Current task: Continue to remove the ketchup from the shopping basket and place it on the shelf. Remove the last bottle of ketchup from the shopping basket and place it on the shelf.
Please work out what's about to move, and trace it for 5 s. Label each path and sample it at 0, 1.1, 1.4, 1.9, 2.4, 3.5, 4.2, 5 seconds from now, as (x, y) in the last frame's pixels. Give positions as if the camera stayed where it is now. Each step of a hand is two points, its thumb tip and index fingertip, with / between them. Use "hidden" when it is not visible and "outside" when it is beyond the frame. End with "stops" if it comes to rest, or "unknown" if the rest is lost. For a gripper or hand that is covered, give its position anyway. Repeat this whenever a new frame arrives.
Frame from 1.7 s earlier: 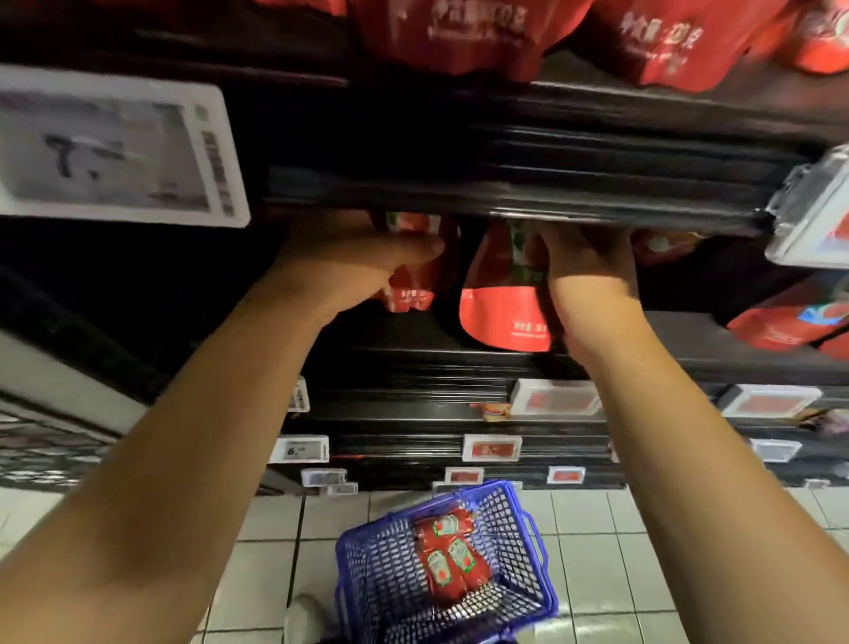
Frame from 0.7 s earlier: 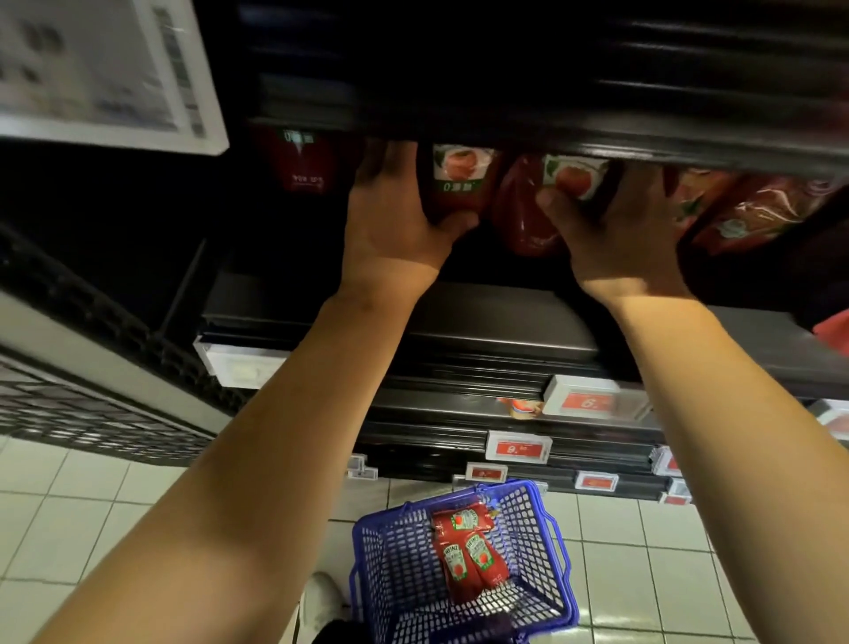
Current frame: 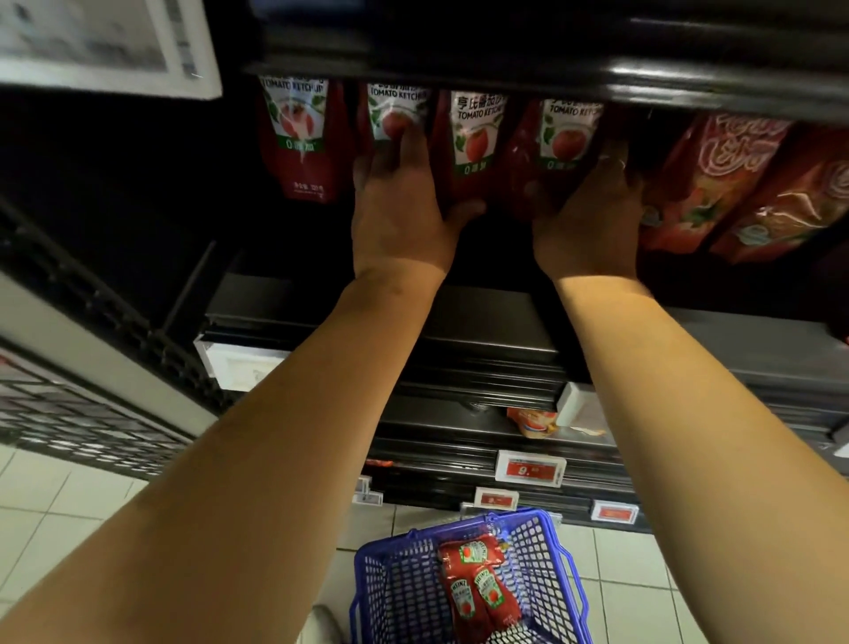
red Heinz ketchup pouch: (472, 143) (482, 173) stops
red Heinz ketchup pouch: (560, 149) (548, 165) (554, 163) (558, 177) stops
red Heinz ketchup pouch: (466, 603) (466, 603) (466, 603) (466, 603) (466, 603) (466, 603) (462, 603) (413, 626)
red Heinz ketchup pouch: (495, 595) (495, 595) (495, 595) (495, 595) (495, 595) (495, 595) (489, 595) (503, 624)
left hand: (475, 196)/(413, 117) (440, 169)/(301, 126) (418, 175)/(293, 134) (383, 240)/(366, 220) (370, 559)/(383, 524) outside (480, 621)/(465, 610) outside/(420, 636)
right hand: (540, 186)/(616, 134) (472, 165)/(608, 150) (478, 191)/(610, 160) (547, 281)/(586, 283) (667, 542)/(665, 499) outside (485, 617)/(491, 603) outside/(480, 632)

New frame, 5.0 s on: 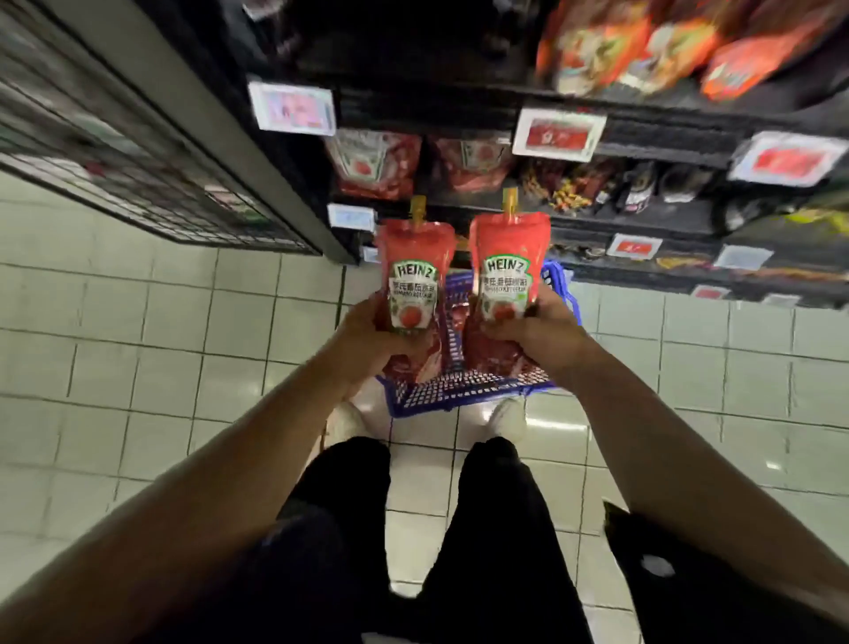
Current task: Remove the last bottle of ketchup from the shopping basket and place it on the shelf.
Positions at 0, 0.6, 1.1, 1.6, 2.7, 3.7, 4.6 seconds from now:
red Heinz ketchup pouch: (415, 295) outside hidden outside outside hidden hidden
red Heinz ketchup pouch: (505, 288) outside hidden hidden hidden hidden hidden
left hand: (431, 349)/(423, 311) outside unknown
right hand: (478, 330)/(482, 300) outside unknown

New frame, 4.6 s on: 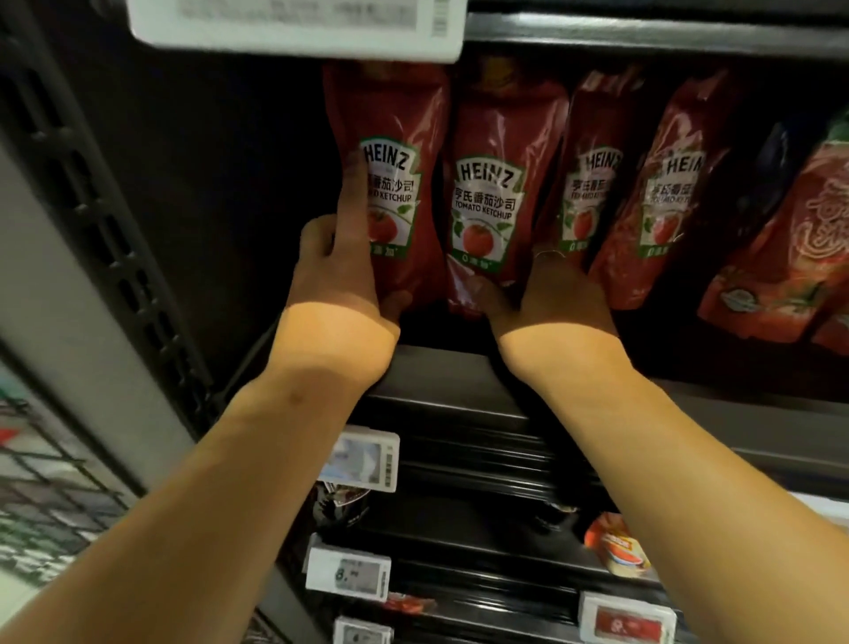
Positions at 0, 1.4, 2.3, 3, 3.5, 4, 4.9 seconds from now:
red Heinz ketchup pouch: (390, 193) (389, 247) stops
red Heinz ketchup pouch: (494, 197) (488, 248) stops
red Heinz ketchup pouch: outside outside outside outside outside outside (757, 440)
left hand: (393, 296)/(347, 163) (344, 597)/(380, 550) outside unknown
right hand: (465, 267)/(519, 251) outside outside unknown

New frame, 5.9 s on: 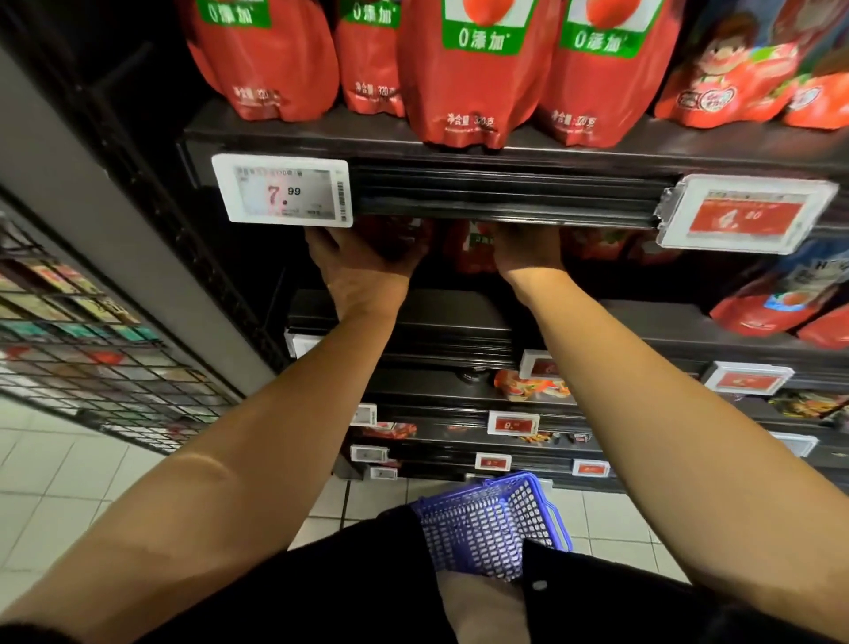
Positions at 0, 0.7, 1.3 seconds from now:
red Heinz ketchup pouch: (478, 244) (483, 230) (492, 224)
left hand: (427, 237)/(320, 207) (425, 241)/(332, 207) (405, 238)/(318, 213)
right hand: (483, 212)/(501, 191) (459, 244)/(531, 219) (451, 254)/(521, 224)

